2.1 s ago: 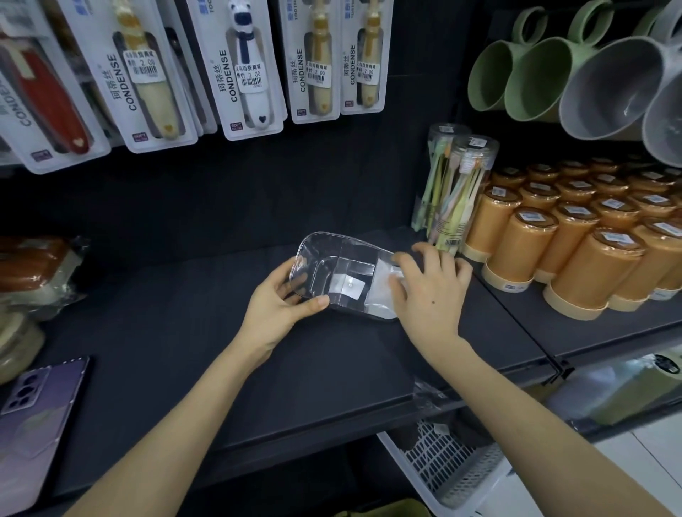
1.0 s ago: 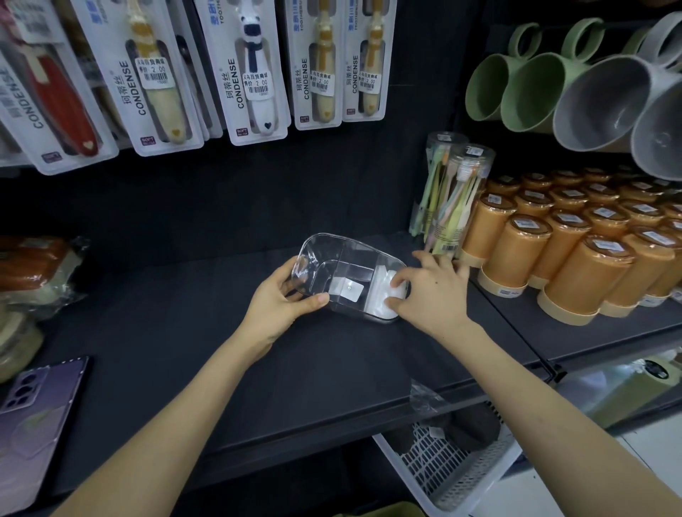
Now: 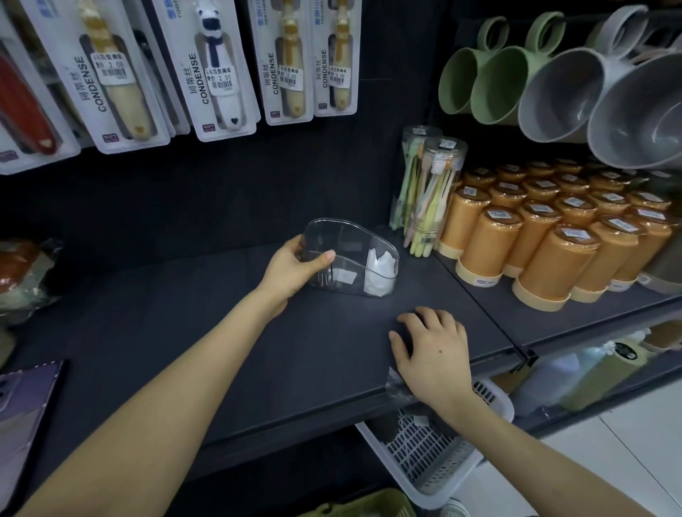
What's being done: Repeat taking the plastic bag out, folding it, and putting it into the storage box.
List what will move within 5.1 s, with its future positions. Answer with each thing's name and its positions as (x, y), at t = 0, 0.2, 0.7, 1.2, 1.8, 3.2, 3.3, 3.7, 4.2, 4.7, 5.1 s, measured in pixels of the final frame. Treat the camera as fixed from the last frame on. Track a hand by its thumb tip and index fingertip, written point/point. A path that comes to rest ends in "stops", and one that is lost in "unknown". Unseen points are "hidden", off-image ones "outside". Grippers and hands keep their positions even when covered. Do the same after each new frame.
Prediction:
left hand: (334, 256)/(326, 249) (310, 295)/(287, 268) (164, 495)/(163, 441) (158, 496)/(165, 440) outside outside outside/(131, 417) (130, 515)/(138, 455) outside/(109, 441) (46, 511)/(72, 486) outside
right hand: (397, 332)/(404, 330) (395, 332)/(404, 330) (374, 363)/(377, 361) outside (253, 512)/outside (181, 478)/outside (146, 493)/outside outside/(192, 447) (213, 499)/(241, 489) outside outside

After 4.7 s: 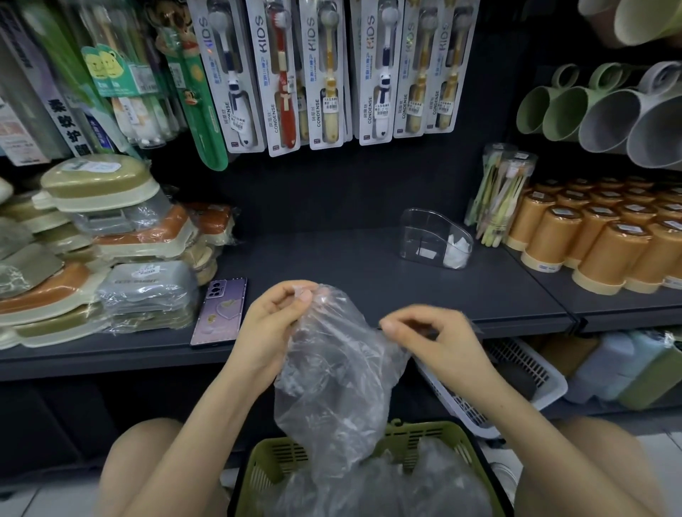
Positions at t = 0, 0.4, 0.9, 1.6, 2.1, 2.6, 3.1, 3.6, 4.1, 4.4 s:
translucent plastic bag with handles: (336, 375) (330, 365) (337, 391) (355, 361) (325, 335) (317, 327) (321, 317) (332, 301) (338, 304) (343, 300)
left hand: (314, 295)/(321, 289) (293, 290)/(294, 285) (280, 308)/(283, 302) (341, 276)/(342, 282) (254, 259)/(249, 262) (222, 262)/(226, 262) (235, 253)/(238, 256) (264, 226)/(276, 250) (281, 308)/(282, 311) (283, 303)/(285, 304)
right hand: (381, 324)/(374, 319) (375, 335)/(377, 331) (411, 319)/(410, 323) (382, 329)/(378, 303) (411, 317)/(418, 321) (461, 305)/(457, 310) (457, 256)/(461, 254) (350, 340)/(357, 307) (362, 321)/(370, 291) (402, 341)/(411, 336)

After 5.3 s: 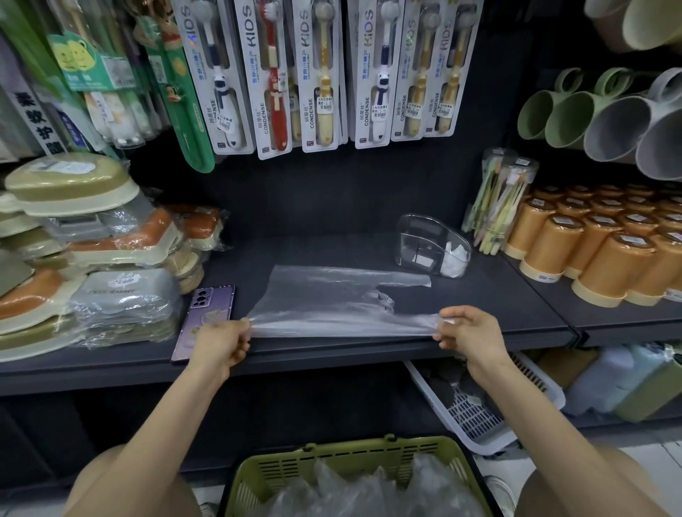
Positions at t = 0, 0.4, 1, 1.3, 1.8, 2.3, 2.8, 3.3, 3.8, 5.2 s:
translucent plastic bag with handles: (336, 306) (339, 309) (325, 312) (313, 321) (334, 321) (333, 311) (334, 319) (328, 316) (337, 316) (341, 310)
left hand: (246, 321)/(248, 329) (262, 317)/(252, 338) (298, 336)/(282, 314) (299, 284)/(291, 268) (300, 286)/(292, 268) (311, 339)/(313, 307) (257, 319)/(287, 332) (264, 292)/(274, 305) (308, 316)/(304, 296) (316, 324)/(306, 292)
right hand: (439, 325)/(438, 318) (449, 313)/(442, 304) (342, 334)/(340, 313) (313, 290)/(321, 277) (358, 279)/(364, 264) (351, 357)/(359, 325) (365, 346)/(367, 357) (350, 296)/(348, 302) (352, 295)/(346, 304) (320, 317)/(323, 298)

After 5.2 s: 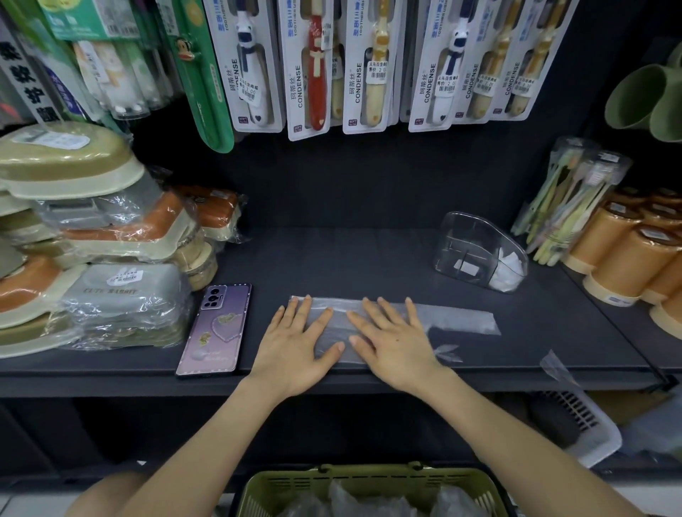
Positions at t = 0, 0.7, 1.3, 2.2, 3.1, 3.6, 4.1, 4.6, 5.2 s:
translucent plastic bag with handles: (373, 325) (385, 331) (387, 346) (391, 341) (388, 343) (412, 357) (381, 348) (371, 327) (365, 334)
left hand: (344, 343)/(331, 299) (343, 340)/(317, 287) (319, 343)/(318, 345) (337, 323)/(332, 309) (369, 346)/(357, 308) (365, 351)/(357, 302) (422, 410)/(421, 366) (381, 323)/(390, 328) (364, 317)/(366, 314)
right hand: (350, 337)/(350, 307) (407, 353)/(412, 359) (423, 346)/(428, 358) (409, 325)/(421, 340) (404, 349)/(396, 318) (485, 333)/(489, 331) (472, 391)/(490, 379) (448, 300)/(444, 290) (389, 345)/(393, 356)

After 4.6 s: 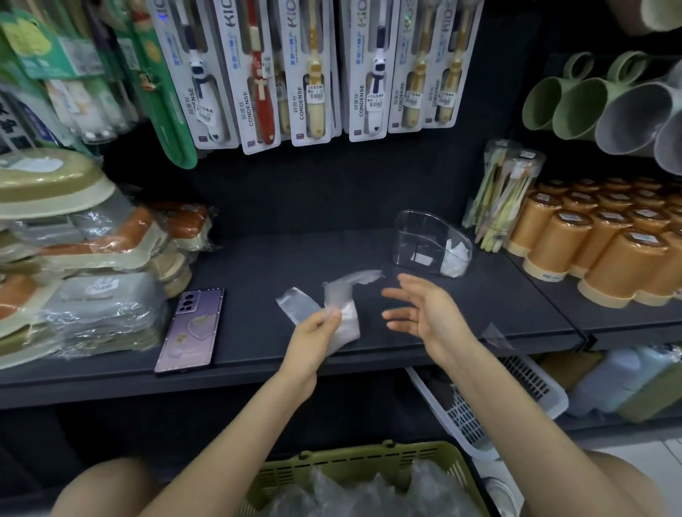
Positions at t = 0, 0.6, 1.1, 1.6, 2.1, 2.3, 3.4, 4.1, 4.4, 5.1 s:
translucent plastic bag with handles: (332, 314) (329, 322) (338, 331) (354, 333) (348, 328) (352, 329) (348, 313) (356, 334) (378, 325) (401, 312)
left hand: (341, 310)/(350, 314) (327, 307)/(330, 305) (303, 295)/(304, 279) (347, 325)/(344, 300) (319, 328)/(321, 299) (320, 328)/(323, 299) (346, 311)/(346, 309) (338, 294)/(356, 310) (384, 310)/(382, 305) (405, 299)/(409, 287)
right hand: (395, 284)/(393, 277) (350, 330)/(354, 339) (370, 337)/(373, 343) (380, 302)/(380, 297) (379, 334)/(377, 305) (404, 327)/(409, 312) (366, 293)/(373, 276) (376, 307)/(367, 304) (401, 303)/(386, 295) (421, 284)/(413, 276)

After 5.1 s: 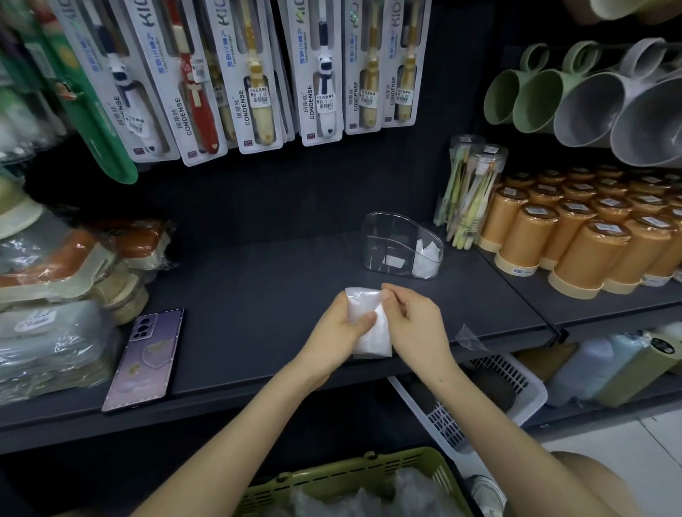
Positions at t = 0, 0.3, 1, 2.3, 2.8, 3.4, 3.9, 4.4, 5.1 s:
clear plastic storage box: (402, 245) (402, 245) (402, 245) (394, 256) (384, 264) (386, 262) (390, 260) (391, 249) (382, 259)
translucent plastic bag with handles: (369, 322) (375, 321) (390, 304) (420, 267) (417, 277) (416, 274) (415, 274) (420, 260) (408, 275)
left hand: (372, 309)/(375, 295) (378, 321)/(371, 309) (380, 313)/(374, 319) (369, 268)/(352, 235) (360, 283)/(354, 245) (361, 277)/(347, 239) (363, 271)/(350, 237) (374, 244)/(362, 230) (251, 417)/(245, 380)
right hand: (387, 291)/(380, 283) (387, 296)/(386, 303) (400, 287)/(396, 275) (435, 258)/(435, 258) (407, 282)/(422, 275) (406, 281)/(411, 259) (424, 270)/(428, 259) (444, 336)/(447, 331) (365, 493)/(370, 457)

